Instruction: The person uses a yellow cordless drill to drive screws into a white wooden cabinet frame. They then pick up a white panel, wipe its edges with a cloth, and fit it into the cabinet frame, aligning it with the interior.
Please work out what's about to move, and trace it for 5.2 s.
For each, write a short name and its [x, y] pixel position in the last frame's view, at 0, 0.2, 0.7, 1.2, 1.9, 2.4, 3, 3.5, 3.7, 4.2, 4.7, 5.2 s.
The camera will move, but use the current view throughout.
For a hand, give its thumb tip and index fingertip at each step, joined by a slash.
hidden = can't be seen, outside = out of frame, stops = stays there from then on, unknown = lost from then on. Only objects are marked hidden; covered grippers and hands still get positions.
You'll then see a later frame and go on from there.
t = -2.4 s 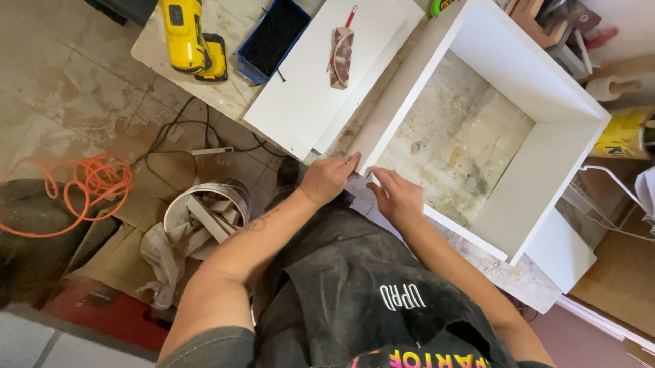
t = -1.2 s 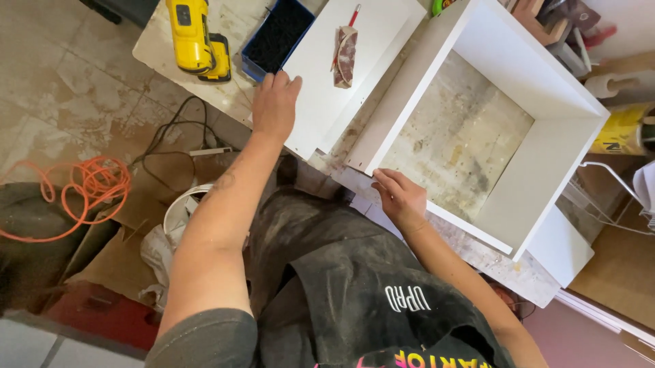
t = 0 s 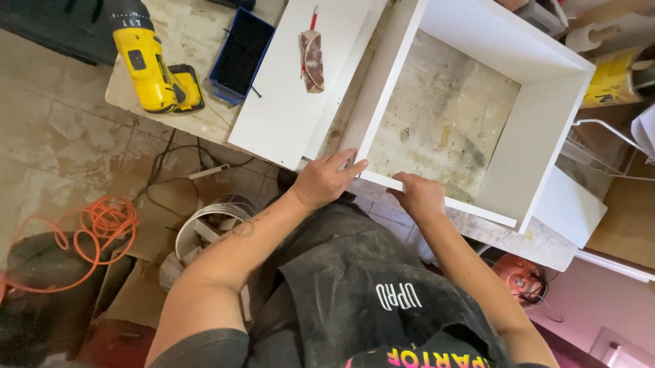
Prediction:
folded brown patterned cloth: [312, 61] [312, 61] [312, 61] [310, 49] [336, 187] [334, 175] hidden hidden hidden hidden [335, 175] hidden
left hand: [353, 171]/[367, 161] [356, 173]/[365, 161] [302, 104]/[292, 96] [314, 71]/[301, 74] [329, 196]/[325, 193] [342, 178]/[330, 174] [352, 173]/[352, 162] [353, 173]/[354, 161] [351, 174]/[356, 171] [347, 171]/[348, 173] [334, 183]/[323, 176] [359, 171]/[340, 137]
right hand: [390, 191]/[396, 180] [389, 191]/[394, 182] [393, 192]/[401, 177] [409, 197]/[412, 189] [416, 200]/[419, 188] [409, 196]/[411, 181] [377, 187]/[386, 176] [375, 188]/[385, 178] [375, 188]/[385, 178] [376, 190]/[384, 180] [382, 188]/[384, 171] [379, 188]/[381, 173]

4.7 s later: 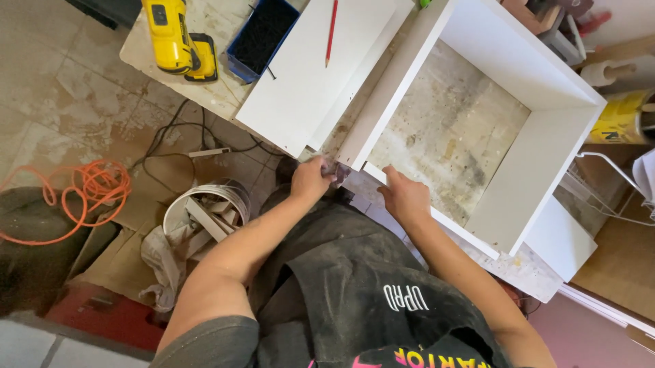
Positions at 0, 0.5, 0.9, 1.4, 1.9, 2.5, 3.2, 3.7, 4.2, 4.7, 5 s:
loose white panel: [431, 212] [430, 210] [432, 209] [427, 207] [423, 202] [422, 196] [421, 199] [421, 206] stops
white wooden cabinet frame: [510, 57] [510, 57] [511, 56] [513, 56] [509, 55] [500, 50] [500, 50] [493, 53] [488, 56] stops
left hand: [334, 179]/[325, 170] [363, 167]/[350, 131] [377, 151]/[358, 146] [371, 128]/[362, 118] [337, 123]/[333, 126] [332, 161]/[334, 143] [334, 159]/[333, 145] [338, 160]/[347, 156] [337, 154]/[338, 165] stops
right hand: [382, 190]/[386, 173] [379, 190]/[384, 175] [403, 205]/[409, 187] [400, 201]/[406, 191] [397, 196]/[402, 183] [396, 192]/[401, 180] [394, 197]/[397, 183] [368, 183]/[355, 162] [363, 179]/[345, 160] [363, 181]/[345, 161] [364, 180]/[365, 149]

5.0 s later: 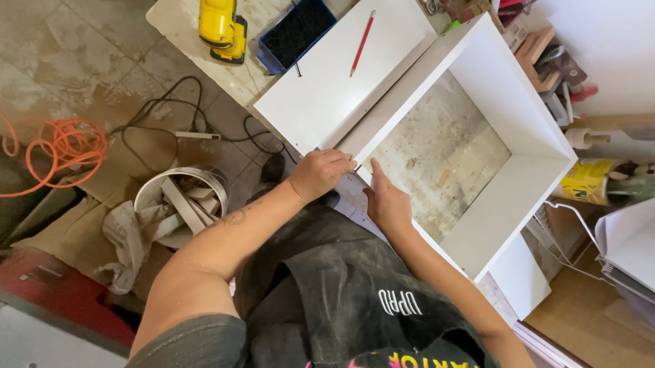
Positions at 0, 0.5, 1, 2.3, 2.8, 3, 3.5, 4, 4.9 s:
left hand: [354, 160]/[348, 172] [355, 166]/[345, 172] [354, 167]/[353, 166] [326, 176]/[327, 167] [329, 163]/[334, 157] [331, 163]/[336, 157] [329, 162]/[336, 159] [349, 167]/[359, 149] [349, 165]/[361, 166]
right hand: [367, 190]/[375, 161] [366, 190]/[372, 174] [364, 189]/[370, 180] [367, 190]/[372, 181] [368, 192]/[373, 180] [367, 192]/[372, 180] [366, 190]/[373, 178] [367, 190]/[372, 180] [365, 190]/[372, 184]

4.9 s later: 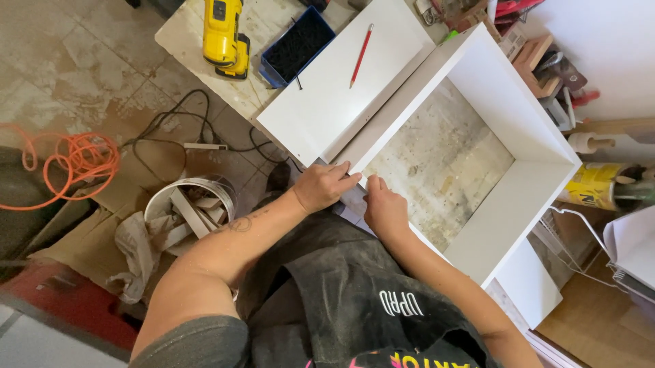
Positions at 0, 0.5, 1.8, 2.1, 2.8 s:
orange and black cordless drill: hidden outside [328, 12] [269, 127] [196, 152]
left hand: [348, 174]/[360, 175] [341, 161]/[348, 151] [353, 50]/[338, 37] [286, 158]/[274, 144] [209, 183]/[203, 168]

